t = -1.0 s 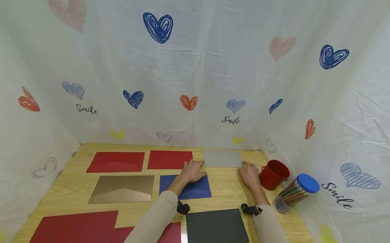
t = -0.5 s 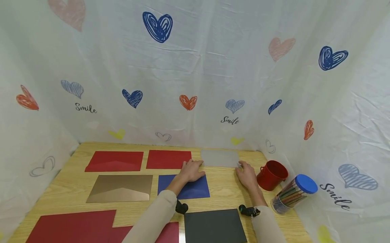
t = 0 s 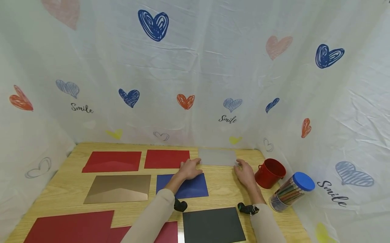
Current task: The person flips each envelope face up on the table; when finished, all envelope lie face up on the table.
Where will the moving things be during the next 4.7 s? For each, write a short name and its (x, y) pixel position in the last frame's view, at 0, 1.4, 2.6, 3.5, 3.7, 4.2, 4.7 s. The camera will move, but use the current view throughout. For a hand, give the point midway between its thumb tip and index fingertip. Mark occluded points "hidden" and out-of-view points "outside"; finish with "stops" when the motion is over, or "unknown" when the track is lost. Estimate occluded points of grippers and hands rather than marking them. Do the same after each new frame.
left hand: (200, 166) (205, 165) (196, 157) (194, 161) (194, 162) (193, 163) (193, 165)
right hand: (235, 164) (234, 169) (236, 154) (231, 161) (231, 161) (230, 164) (229, 166)

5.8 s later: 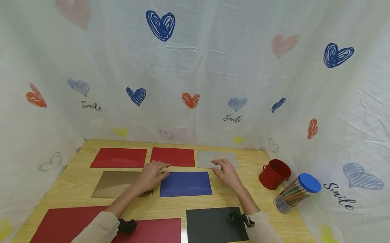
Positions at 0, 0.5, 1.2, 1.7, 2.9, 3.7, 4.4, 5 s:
large dark red envelope: (147, 236) (147, 236) (147, 236) (148, 233) (149, 228) (148, 224) (147, 223) (146, 221)
left hand: (167, 172) (152, 197) (132, 229) (132, 229) (125, 220) (119, 218) (118, 213) (117, 209)
right hand: (210, 167) (189, 192) (173, 228) (174, 227) (175, 220) (174, 216) stops

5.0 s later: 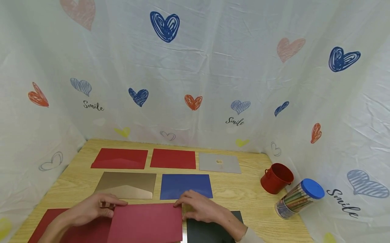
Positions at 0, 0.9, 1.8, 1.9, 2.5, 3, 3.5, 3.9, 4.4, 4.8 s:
large dark red envelope: (146, 223) (146, 208) (149, 190) (150, 190) (152, 193) (153, 203) (151, 210) (151, 220) (150, 226) (149, 228)
left hand: (117, 211) (112, 203) (110, 197) (110, 194) (115, 193) (119, 197) (123, 198) (122, 208) (122, 212) (123, 215)
right hand: (175, 216) (179, 206) (182, 188) (181, 189) (181, 188) (178, 197) (175, 203) (175, 208) (173, 213) (172, 216)

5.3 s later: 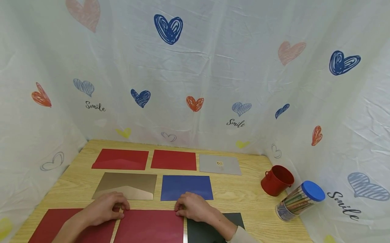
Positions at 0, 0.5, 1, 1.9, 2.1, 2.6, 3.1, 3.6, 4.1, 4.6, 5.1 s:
left hand: (124, 216) (123, 216) (124, 216) (124, 217) (124, 217) (124, 217) (121, 213) (102, 203) (73, 212) stops
right hand: (173, 217) (173, 217) (173, 217) (174, 217) (174, 217) (174, 217) (171, 214) (150, 217) (121, 214) (113, 215) (113, 217)

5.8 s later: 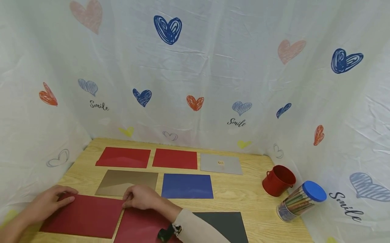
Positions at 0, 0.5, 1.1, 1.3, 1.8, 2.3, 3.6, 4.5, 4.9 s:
large dark red envelope: (84, 215) (86, 212) (89, 203) (90, 201) (86, 193) (89, 177) (89, 195) (83, 215) (79, 219)
left hand: (71, 199) (61, 196) (58, 189) (58, 187) (56, 186) (51, 186) (53, 187) (56, 200) (56, 207)
right hand: (119, 207) (119, 201) (124, 190) (126, 188) (126, 186) (123, 186) (121, 187) (118, 202) (115, 207)

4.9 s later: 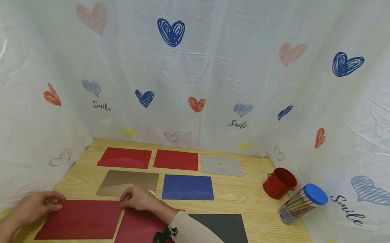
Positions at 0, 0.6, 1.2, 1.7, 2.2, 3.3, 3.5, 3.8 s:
black envelope: (217, 231) (217, 231) (217, 231) (217, 231) (217, 231) (216, 225) (217, 222) (217, 221)
left hand: (57, 206) (58, 206) (61, 203) (101, 186) (148, 185) (188, 216) (189, 215) (190, 212)
right hand: (116, 207) (116, 209) (117, 205) (149, 192) (210, 189) (226, 215) (227, 214) (229, 213)

